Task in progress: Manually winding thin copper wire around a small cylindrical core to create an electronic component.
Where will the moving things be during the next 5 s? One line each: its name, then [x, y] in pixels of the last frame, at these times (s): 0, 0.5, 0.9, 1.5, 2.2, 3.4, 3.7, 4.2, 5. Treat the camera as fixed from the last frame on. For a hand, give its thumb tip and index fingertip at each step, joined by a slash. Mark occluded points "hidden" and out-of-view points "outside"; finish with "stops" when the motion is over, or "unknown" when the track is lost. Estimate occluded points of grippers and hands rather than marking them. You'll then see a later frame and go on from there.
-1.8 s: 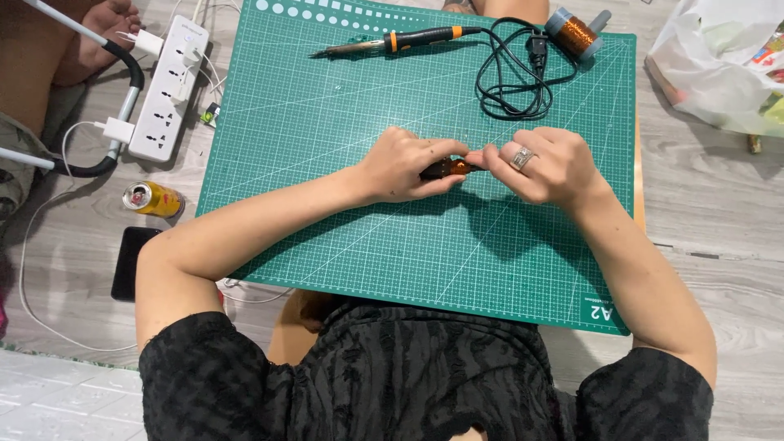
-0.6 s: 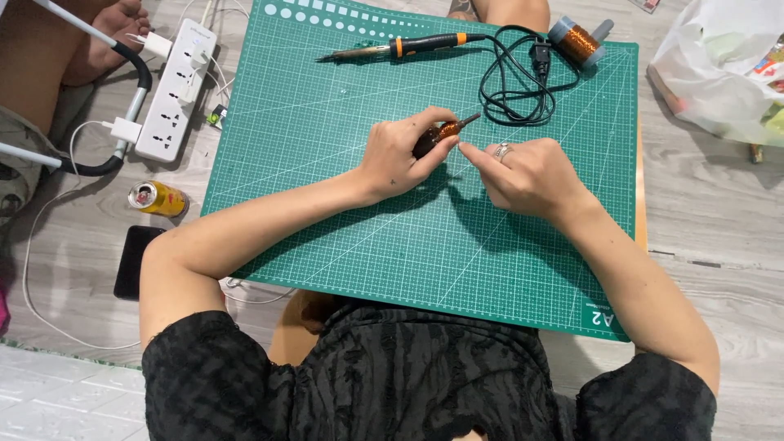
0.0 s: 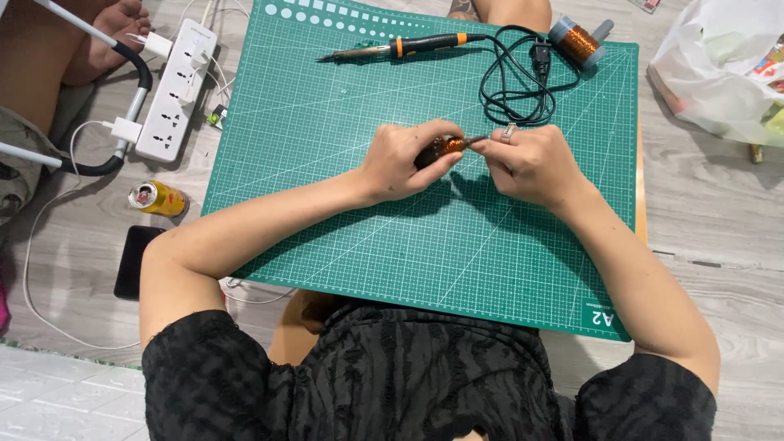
small dark core with copper winding and metal shaft: [450, 146] [459, 175] [454, 174] [459, 176] [442, 148] [459, 179] [458, 176] [454, 152] [455, 165]
left hand: [458, 151]/[464, 133] [464, 182]/[467, 158] [462, 178]/[472, 161] [465, 183]/[471, 163] [454, 155]/[459, 133] [465, 186]/[460, 161] [467, 184]/[470, 157] [467, 158]/[467, 144] [462, 172]/[465, 153]
right hand: [484, 137]/[478, 151] [484, 140]/[481, 147] [484, 157]/[478, 158] [488, 145]/[486, 146] [468, 144]/[460, 151] [475, 152]/[463, 154] [483, 156]/[482, 163] [477, 154]/[476, 164] [479, 157]/[461, 158]

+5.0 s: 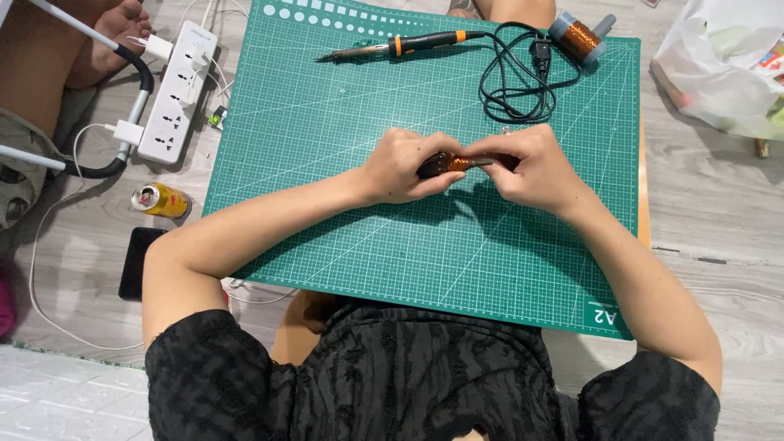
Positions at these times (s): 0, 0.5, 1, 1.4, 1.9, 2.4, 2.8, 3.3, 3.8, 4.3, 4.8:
small dark core with copper winding and metal shaft: [453, 163] [457, 172] [456, 172] [454, 164] [451, 142] [448, 135] [449, 138] [452, 149] [459, 176] [459, 172] [458, 170]
left hand: [461, 170]/[463, 151] [464, 181]/[461, 161] [463, 178]/[467, 154] [464, 168]/[473, 149] [461, 149]/[463, 130] [459, 139]/[454, 121] [458, 142]/[455, 126] [462, 155]/[464, 138] [468, 185]/[466, 165] [466, 177]/[473, 152] [463, 175]/[477, 147]
right hand: [478, 155]/[459, 155] [478, 141]/[481, 148] [482, 145]/[494, 152] [478, 149]/[500, 165] [476, 141]/[481, 146] [483, 139]/[478, 150] [488, 138]/[472, 148] [484, 141]/[471, 143] [485, 130]/[491, 133] [485, 138]/[505, 139] [484, 146]/[515, 152]

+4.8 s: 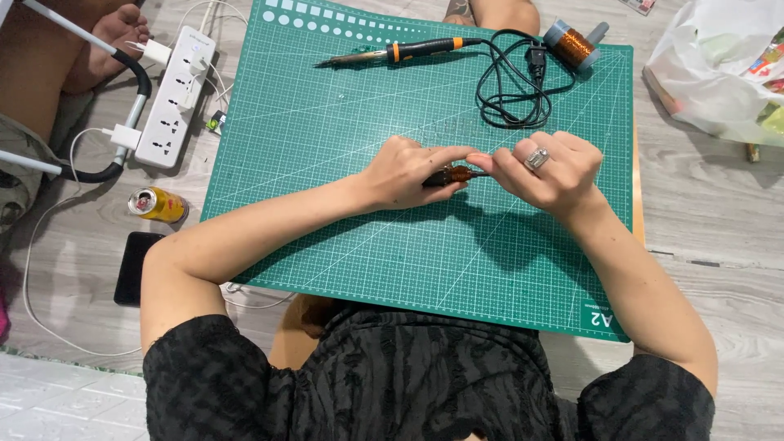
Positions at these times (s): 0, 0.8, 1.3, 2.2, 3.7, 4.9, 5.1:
small dark core with copper winding and metal shaft: [454, 175] [447, 175] [444, 142] [436, 120] [447, 143] [454, 176] [454, 176]
left hand: [460, 180]/[473, 153] [459, 182]/[469, 166] [457, 147]/[459, 129] [446, 121]/[451, 111] [459, 149]/[458, 133] [461, 185]/[461, 153] [462, 184]/[463, 154]
right hand: [480, 152]/[509, 158] [470, 159]/[494, 166] [459, 162]/[486, 171] [490, 143]/[453, 131] [476, 150]/[465, 151] [477, 148]/[484, 150] [481, 152]/[488, 154]

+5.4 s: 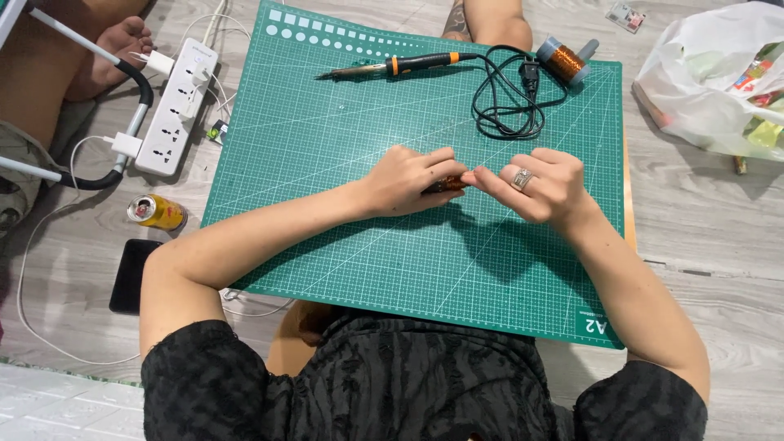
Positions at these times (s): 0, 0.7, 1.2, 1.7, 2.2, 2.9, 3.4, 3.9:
small dark core with copper winding and metal shaft: [450, 185] [438, 145] [448, 184] [450, 181] [445, 165] [438, 147] [449, 180] [450, 182]
left hand: [460, 191]/[465, 172] [453, 151]/[450, 136] [459, 191]/[467, 175] [454, 189]/[457, 158] [458, 171]/[460, 155] [454, 151]/[454, 135] [461, 187]/[463, 169] [462, 190]/[461, 173]
right hand: [475, 171]/[482, 172] [485, 146]/[465, 151] [473, 157]/[460, 159] [478, 159]/[481, 163] [478, 163]/[486, 163] [485, 148]/[465, 156] [479, 143]/[469, 145] [478, 147]/[480, 152]

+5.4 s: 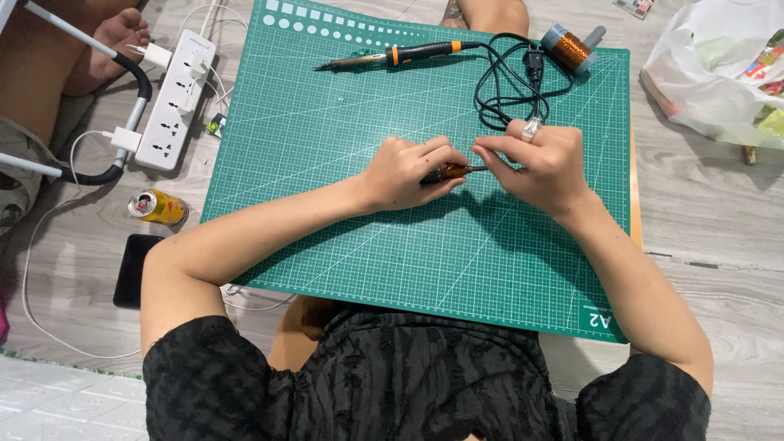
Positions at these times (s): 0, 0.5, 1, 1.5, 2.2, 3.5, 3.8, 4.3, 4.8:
small dark core with copper winding and metal shaft: [450, 172] [444, 147] [443, 151] [450, 171] [445, 149] [449, 171] [448, 156] [443, 148] [452, 183]
left hand: [463, 178]/[466, 160] [455, 153]/[454, 135] [457, 155]/[456, 139] [460, 177]/[458, 163] [456, 154]/[461, 137] [459, 175]/[463, 150] [459, 159]/[458, 131] [456, 152]/[455, 130] [465, 189]/[468, 169]
right hand: [482, 142]/[480, 147] [467, 161]/[468, 166] [479, 142]/[478, 160] [480, 142]/[483, 151] [477, 157]/[467, 162] [470, 156]/[477, 160] [475, 160]/[469, 165] [484, 152]/[470, 161] [476, 149]/[474, 155]

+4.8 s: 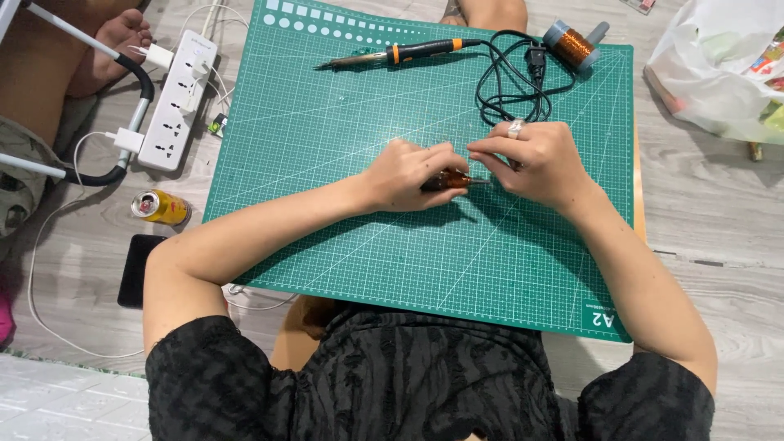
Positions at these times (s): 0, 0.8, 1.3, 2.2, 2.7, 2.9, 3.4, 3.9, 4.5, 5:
small dark core with copper winding and metal shaft: [452, 180] [444, 148] [446, 161] [447, 156] [446, 159] [451, 176] [447, 167] [444, 158] [455, 182] [448, 158]
left hand: [465, 186]/[468, 165] [455, 153]/[455, 131] [455, 165]/[457, 146] [454, 163]/[445, 145] [458, 162]/[448, 148] [462, 179]/[453, 164] [455, 174]/[450, 159] [455, 163]/[446, 150] [456, 181]/[452, 174] [452, 163]/[446, 150]
right hand: [476, 145]/[474, 152] [470, 154]/[474, 165] [479, 146]/[474, 153] [470, 162]/[468, 169] [475, 154]/[471, 157] [478, 144]/[473, 147] [470, 161]/[465, 168] [474, 141]/[475, 150] [480, 144]/[481, 146] [467, 162]/[465, 169]

